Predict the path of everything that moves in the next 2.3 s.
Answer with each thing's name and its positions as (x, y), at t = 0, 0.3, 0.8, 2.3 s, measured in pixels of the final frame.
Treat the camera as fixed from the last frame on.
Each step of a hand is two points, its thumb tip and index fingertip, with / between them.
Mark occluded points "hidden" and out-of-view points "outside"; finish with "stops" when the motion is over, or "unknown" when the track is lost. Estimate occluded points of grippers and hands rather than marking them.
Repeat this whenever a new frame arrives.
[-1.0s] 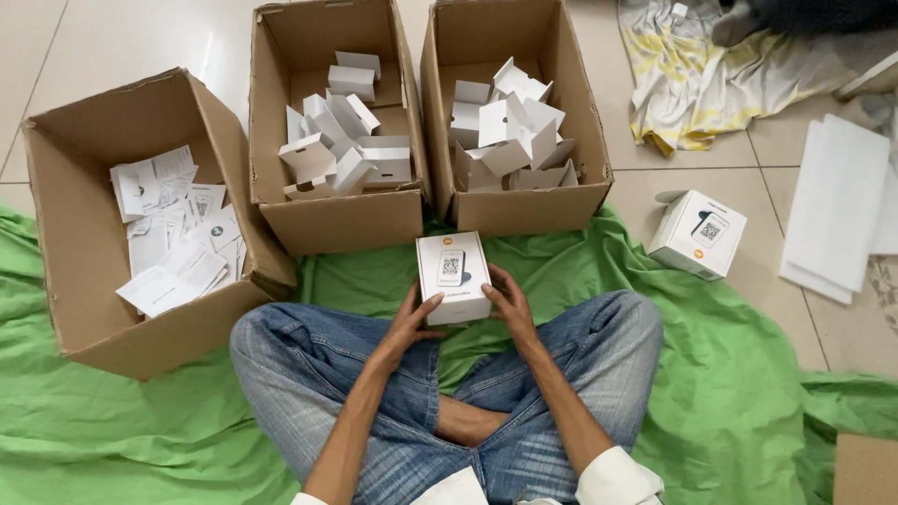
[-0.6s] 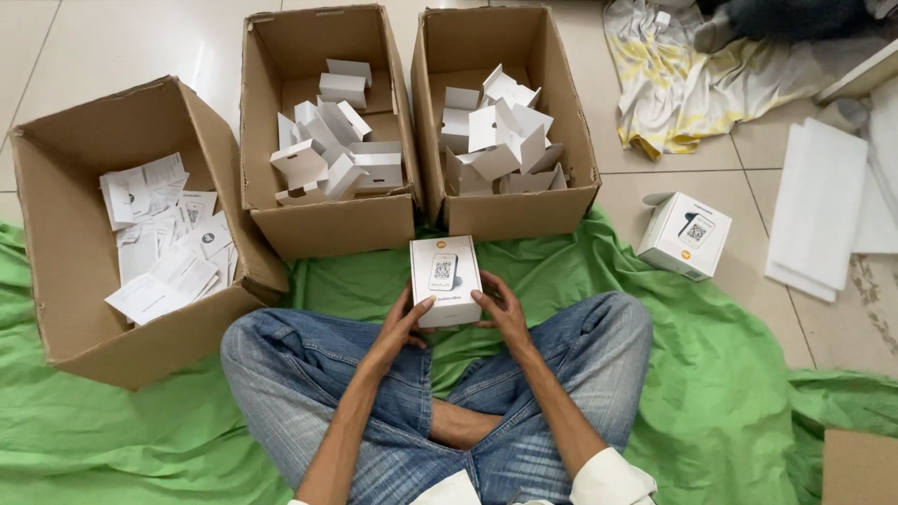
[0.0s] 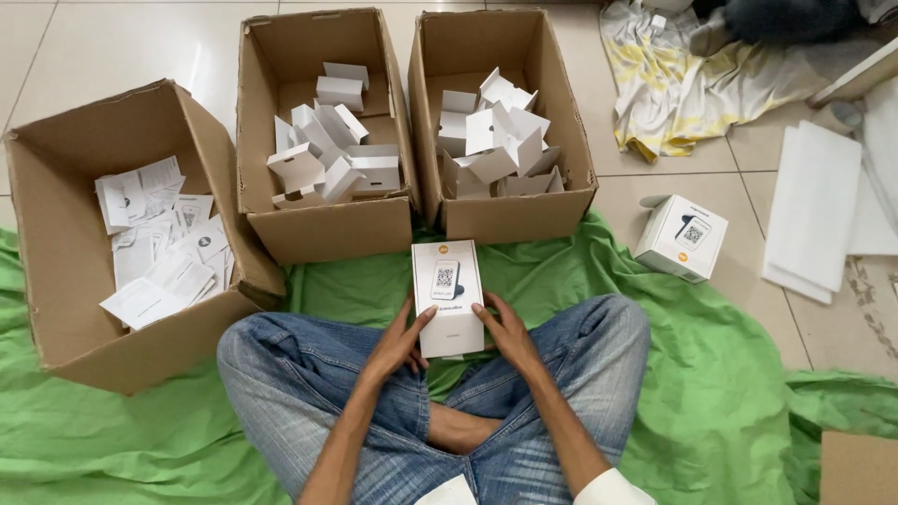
left hand: (431, 310)/(409, 288) (432, 310)/(416, 303) (431, 315)/(422, 359) (421, 363)/(442, 323)
right hand: (477, 306)/(481, 290) (476, 306)/(482, 289) (476, 309)/(484, 290) (506, 320)/(494, 307)

